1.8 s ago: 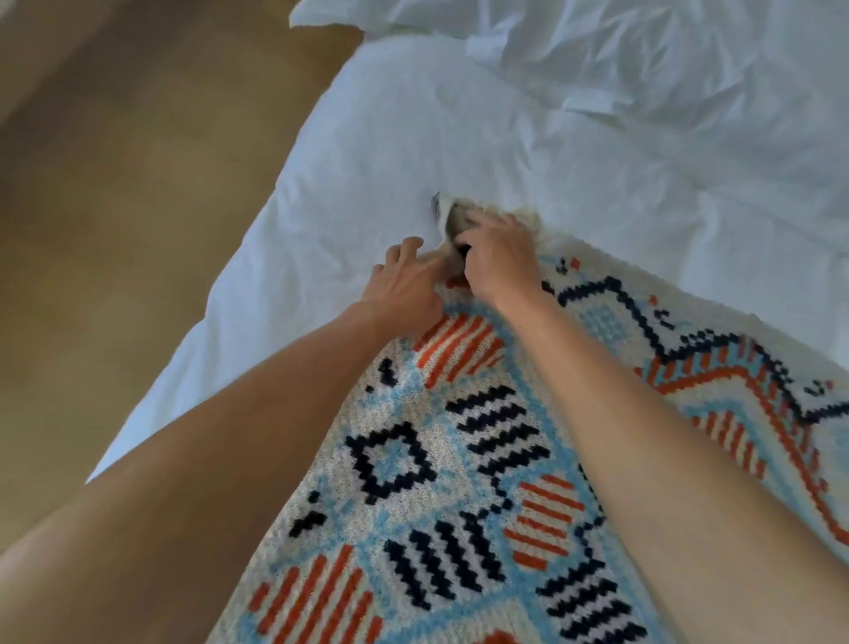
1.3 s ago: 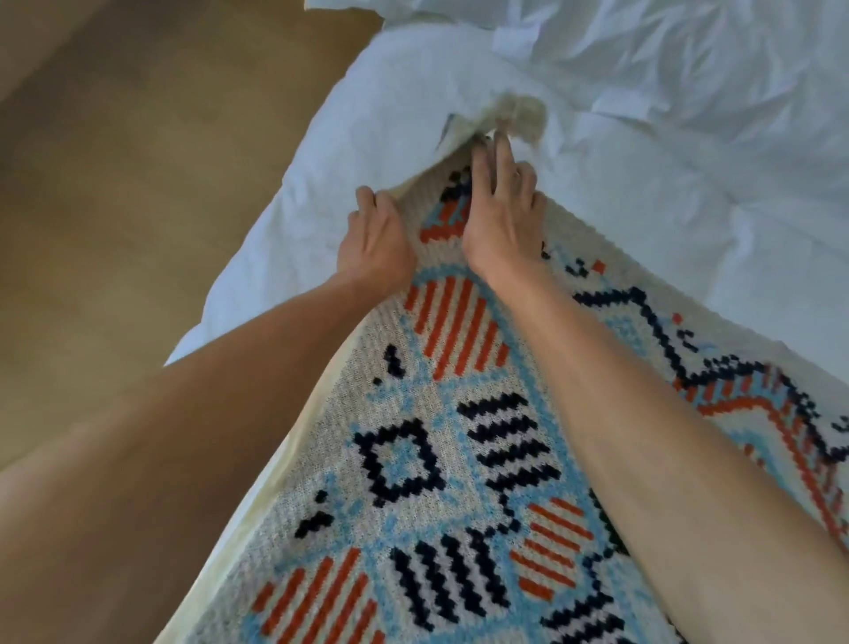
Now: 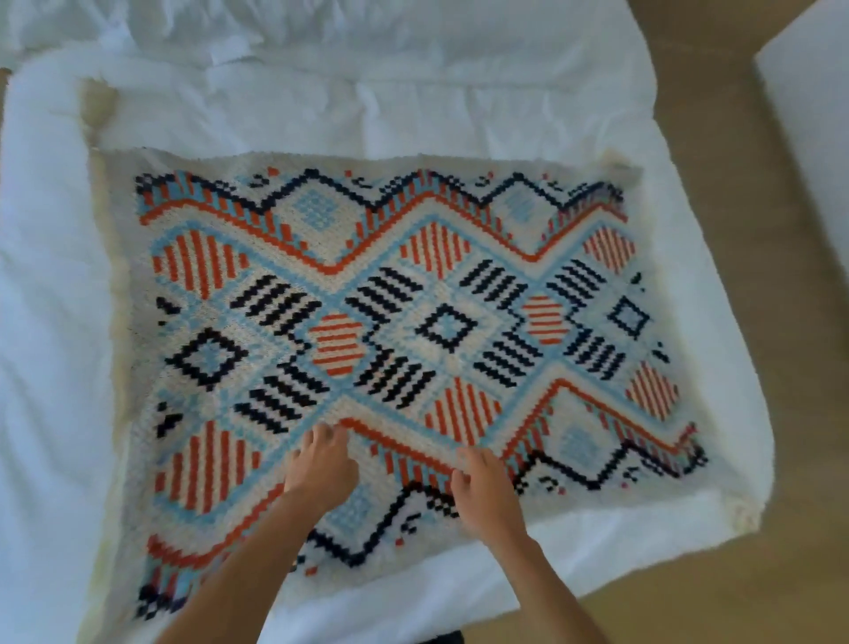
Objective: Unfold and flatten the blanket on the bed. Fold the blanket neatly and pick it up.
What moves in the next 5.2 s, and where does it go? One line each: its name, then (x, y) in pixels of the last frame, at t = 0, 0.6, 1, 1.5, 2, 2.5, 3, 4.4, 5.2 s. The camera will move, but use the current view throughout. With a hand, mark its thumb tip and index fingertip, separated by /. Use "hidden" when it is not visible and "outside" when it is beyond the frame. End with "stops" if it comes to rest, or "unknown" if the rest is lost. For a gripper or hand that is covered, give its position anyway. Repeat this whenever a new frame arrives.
patterned knit blanket with tassels: (424, 339) (424, 339) (424, 339) (444, 324) (415, 333) (345, 350) (336, 360) (311, 373) (307, 364)
left hand: (345, 455)/(345, 433) (593, 492)/(583, 495) (668, 452)/(661, 457) (694, 399)/(675, 400) (616, 350)/(617, 348) (416, 381)/(420, 389) (285, 408)/(291, 425) (113, 587)/(93, 583) outside
right hand: (458, 463)/(456, 443) (681, 485)/(671, 486) (729, 455)/(736, 434) (715, 442)/(704, 441) (634, 499)/(620, 486) (449, 560)/(444, 540) (314, 600)/(312, 572) outside/(109, 618) outside

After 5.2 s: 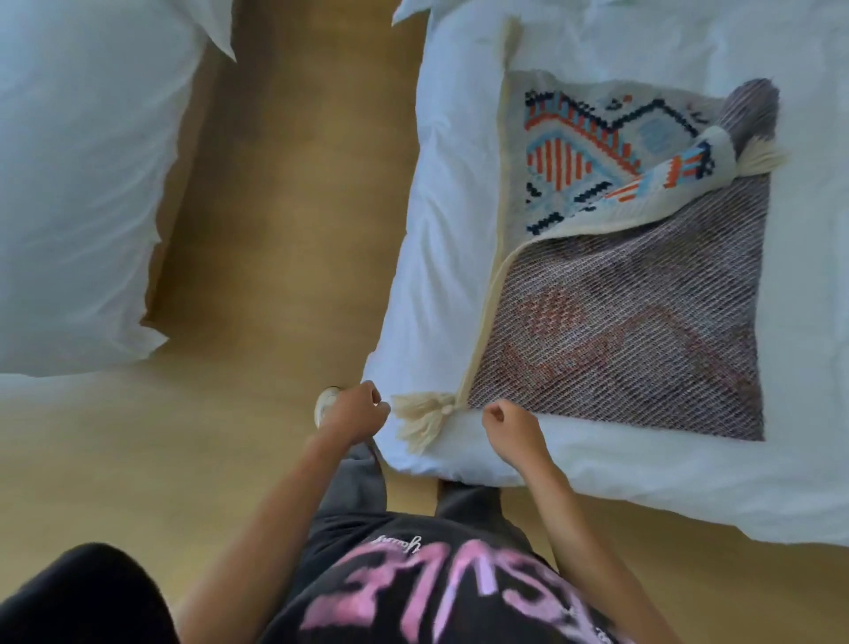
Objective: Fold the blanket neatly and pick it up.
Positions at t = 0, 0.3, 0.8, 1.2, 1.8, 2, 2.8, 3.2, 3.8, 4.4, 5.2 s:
patterned knit blanket with tassels: (630, 259) (630, 259) (630, 259) (630, 259) (630, 259) (630, 259) (630, 259) (621, 255) (596, 292) (607, 272) (615, 258)
left hand: (378, 404)/(375, 406) (294, 360)/(296, 369) (190, 261)/(194, 268) (250, 162)/(254, 170) (410, 26)/(407, 35) (469, 12)/(466, 23) (506, 81)/(529, 94) (524, 87)/(529, 93) (668, 186)/(692, 220) (633, 106)/(634, 109) (497, 62)/(511, 77)
right hand: (488, 410)/(482, 416) (383, 359)/(380, 359) (305, 263)/(300, 267) (359, 186)/(357, 202) (473, 111)/(468, 120) (496, 102)/(492, 112) (508, 171)/(522, 166) (526, 153)/(531, 157) (615, 213)/(630, 228) (575, 166)/(581, 169) (510, 165)/(514, 167)

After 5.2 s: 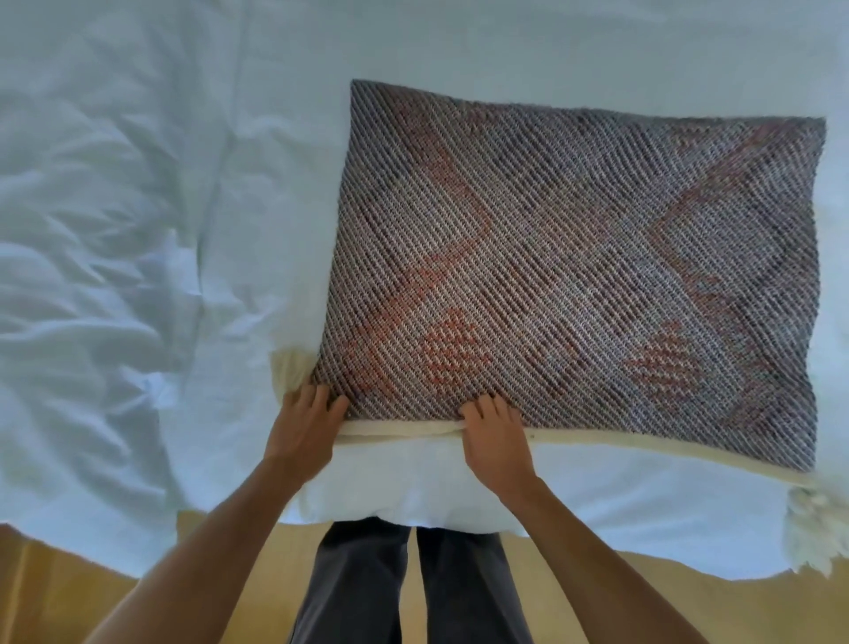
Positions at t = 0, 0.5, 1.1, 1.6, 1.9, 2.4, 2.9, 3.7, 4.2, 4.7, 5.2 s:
patterned knit blanket with tassels: (570, 272) (564, 276) (539, 270) (549, 269) (563, 274) (556, 277) (548, 271) (448, 269) (445, 265) stops
left hand: (303, 451)/(321, 423) (311, 448)/(322, 421) (482, 448)/(487, 418) (649, 439)/(664, 421) (653, 447)/(662, 430) (767, 396)/(752, 396) (736, 272)/(713, 263) (361, 256)/(362, 260) (352, 275)/(343, 262) (334, 358)/(327, 366) (300, 471)/(301, 445)
right hand: (472, 428)/(467, 418) (466, 450)/(455, 430) (676, 486)/(668, 446) (811, 502)/(807, 477) (793, 511)/(791, 492) (789, 442)/(800, 441) (674, 433)/(676, 420) (354, 408)/(365, 398) (329, 404)/(341, 385) (354, 421)/(346, 397) (386, 425)/(378, 411)

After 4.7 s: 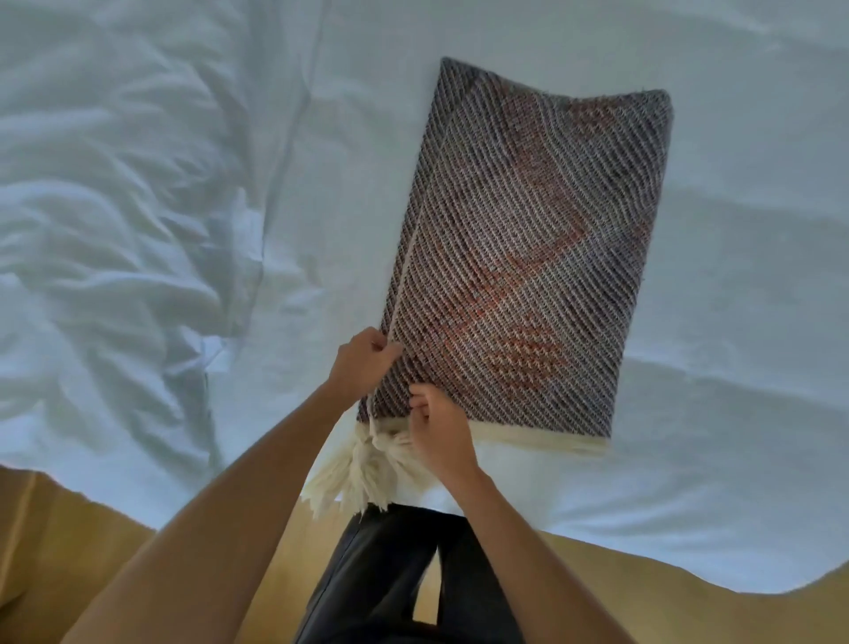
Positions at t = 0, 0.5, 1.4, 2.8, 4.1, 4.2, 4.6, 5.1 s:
left hand: (399, 342)/(390, 349) (352, 451)/(350, 425) (376, 387)/(366, 379) (464, 80)/(455, 72) (513, 134)/(496, 94) (513, 136)/(496, 97) (501, 121)/(502, 83) (496, 99)/(495, 74)
right hand: (417, 408)/(408, 383) (448, 415)/(438, 400) (462, 373)/(451, 358) (609, 125)/(617, 94) (594, 156)/(623, 128) (592, 162)/(620, 135) (608, 147)/(619, 109) (641, 122)/(657, 108)

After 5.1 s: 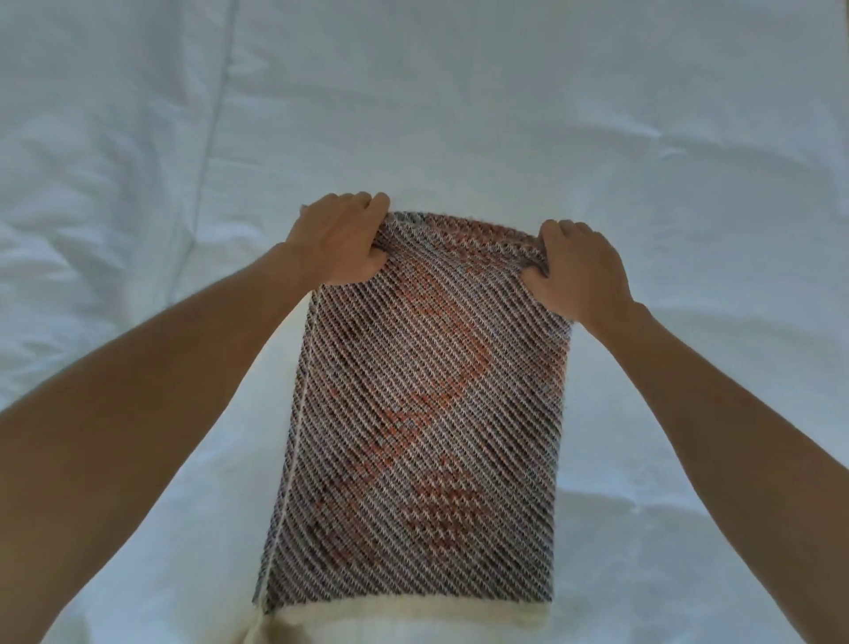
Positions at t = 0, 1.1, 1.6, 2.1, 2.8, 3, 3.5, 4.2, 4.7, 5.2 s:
patterned knit blanket with tassels: (424, 405) (415, 504) (417, 495) (417, 495) (417, 495) (417, 495) (417, 495) (418, 500) (444, 576) outside
left hand: (376, 247)/(372, 222) (300, 617)/(316, 597) (401, 529)/(392, 476) (421, 461)/(397, 406) (403, 542)/(392, 481) (408, 534)/(402, 481) (355, 532)/(336, 481) (325, 508)/(312, 493) (315, 618)/(302, 545) outside/(401, 618)
right hand: (531, 259)/(547, 241) (523, 641)/(508, 603) (470, 540)/(480, 491) (431, 467)/(457, 419) (429, 538)/(445, 483) (421, 527)/(435, 477) (490, 528)/(507, 488) (502, 515)/(522, 494) (567, 616)/(581, 560) outside

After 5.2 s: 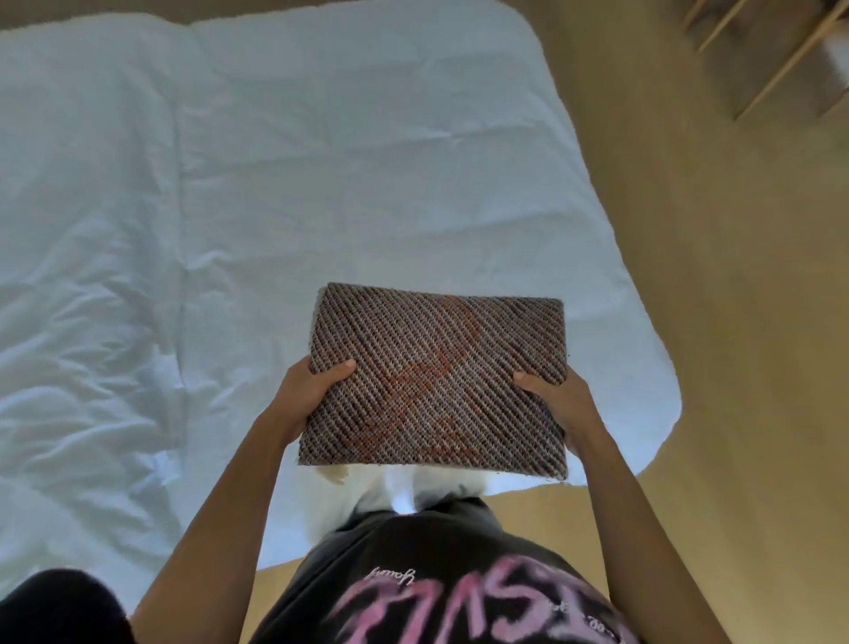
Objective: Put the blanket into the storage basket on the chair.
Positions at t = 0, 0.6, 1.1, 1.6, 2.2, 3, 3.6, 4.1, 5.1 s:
patterned knit blanket with tassels: (438, 380) (537, 470) outside outside outside outside outside outside hidden
left hand: (355, 364)/(344, 356) (489, 408)/(478, 383) (758, 634)/(738, 590) outside outside outside outside unknown
right hand: (512, 377)/(524, 359) (627, 537)/(646, 527) outside outside outside outside outside unknown

